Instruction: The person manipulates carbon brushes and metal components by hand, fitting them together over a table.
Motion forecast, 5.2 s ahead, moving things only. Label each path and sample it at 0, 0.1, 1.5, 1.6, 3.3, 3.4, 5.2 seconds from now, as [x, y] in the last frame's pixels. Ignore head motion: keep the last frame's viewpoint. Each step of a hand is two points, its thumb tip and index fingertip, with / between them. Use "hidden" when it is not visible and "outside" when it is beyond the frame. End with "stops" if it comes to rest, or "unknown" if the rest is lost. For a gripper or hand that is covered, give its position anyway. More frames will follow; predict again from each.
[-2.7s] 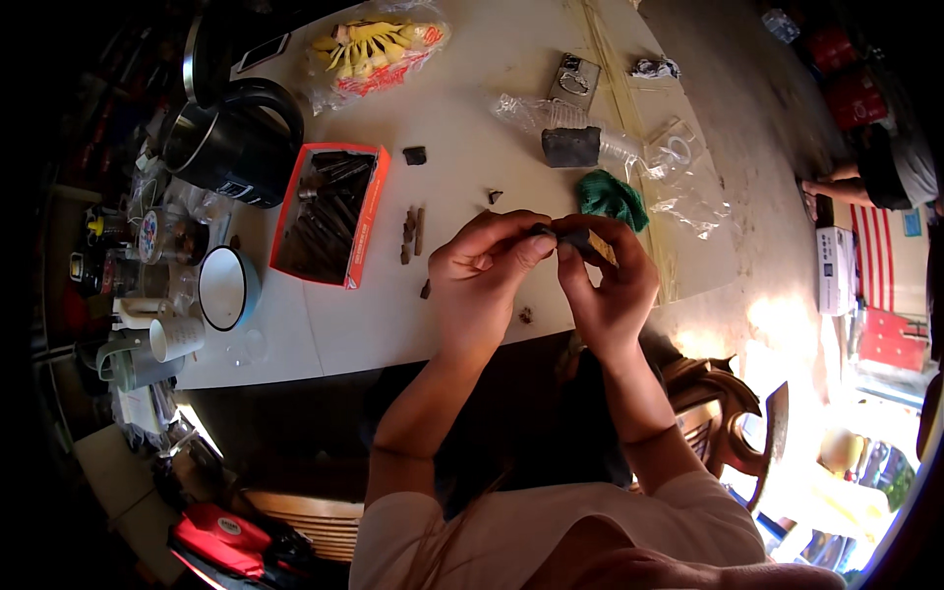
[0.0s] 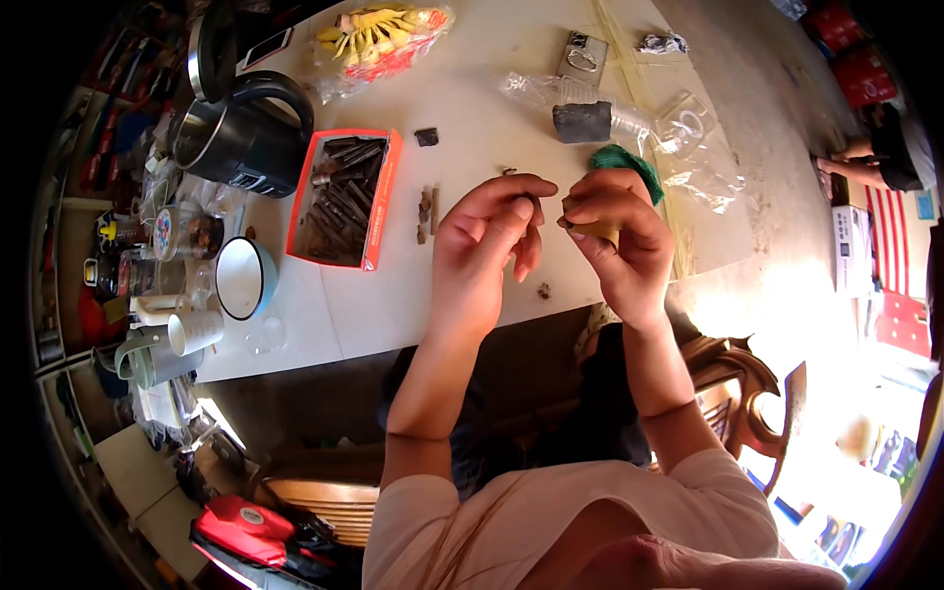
small carbon brush: [566, 223] [564, 221] [572, 225] [571, 224] [554, 356] [549, 359] hidden
dark folded sandpaper piece: [525, 236] [524, 236] [511, 242] [512, 240] [524, 356] [520, 363] [465, 209]
left hand: [525, 201]/[541, 185] [531, 208]/[548, 193] [560, 228]/[557, 215] [559, 228]/[556, 215] [556, 338]/[547, 329] [549, 359]/[540, 349] [450, 208]/[435, 214]
right hand: [573, 228]/[574, 212] [574, 225]/[575, 212] [580, 232]/[584, 220] [578, 232]/[581, 219] [579, 368]/[578, 351] [568, 386]/[567, 371] unknown

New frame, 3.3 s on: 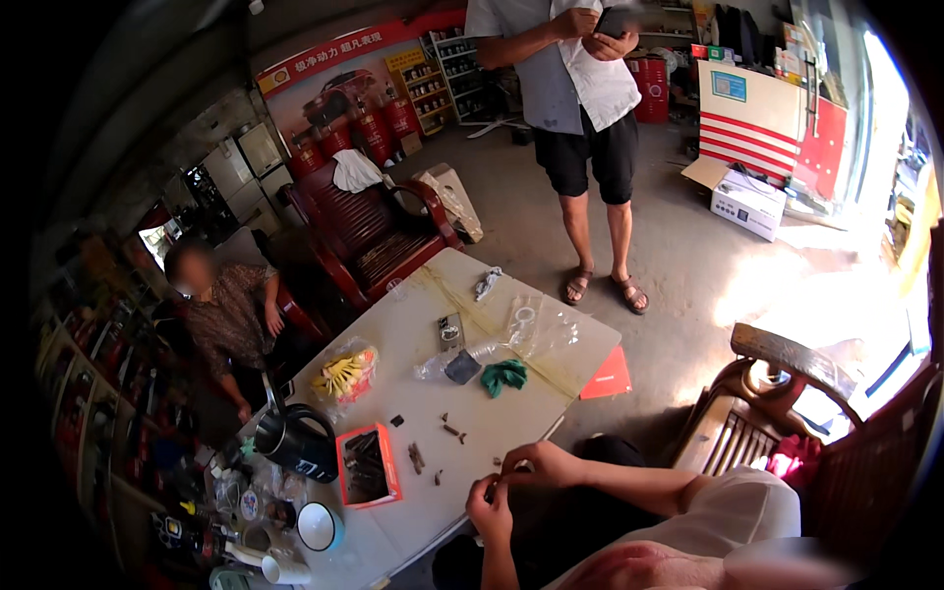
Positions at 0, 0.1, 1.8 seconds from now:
dark folded sandpaper piece: [490, 493] [494, 500] [445, 455]
left hand: [499, 473]/[494, 472] [508, 487]/[502, 487] [435, 458]/[429, 467]
right hand: [506, 472]/[502, 466] [515, 488]/[511, 482] [629, 11]/[679, 14]

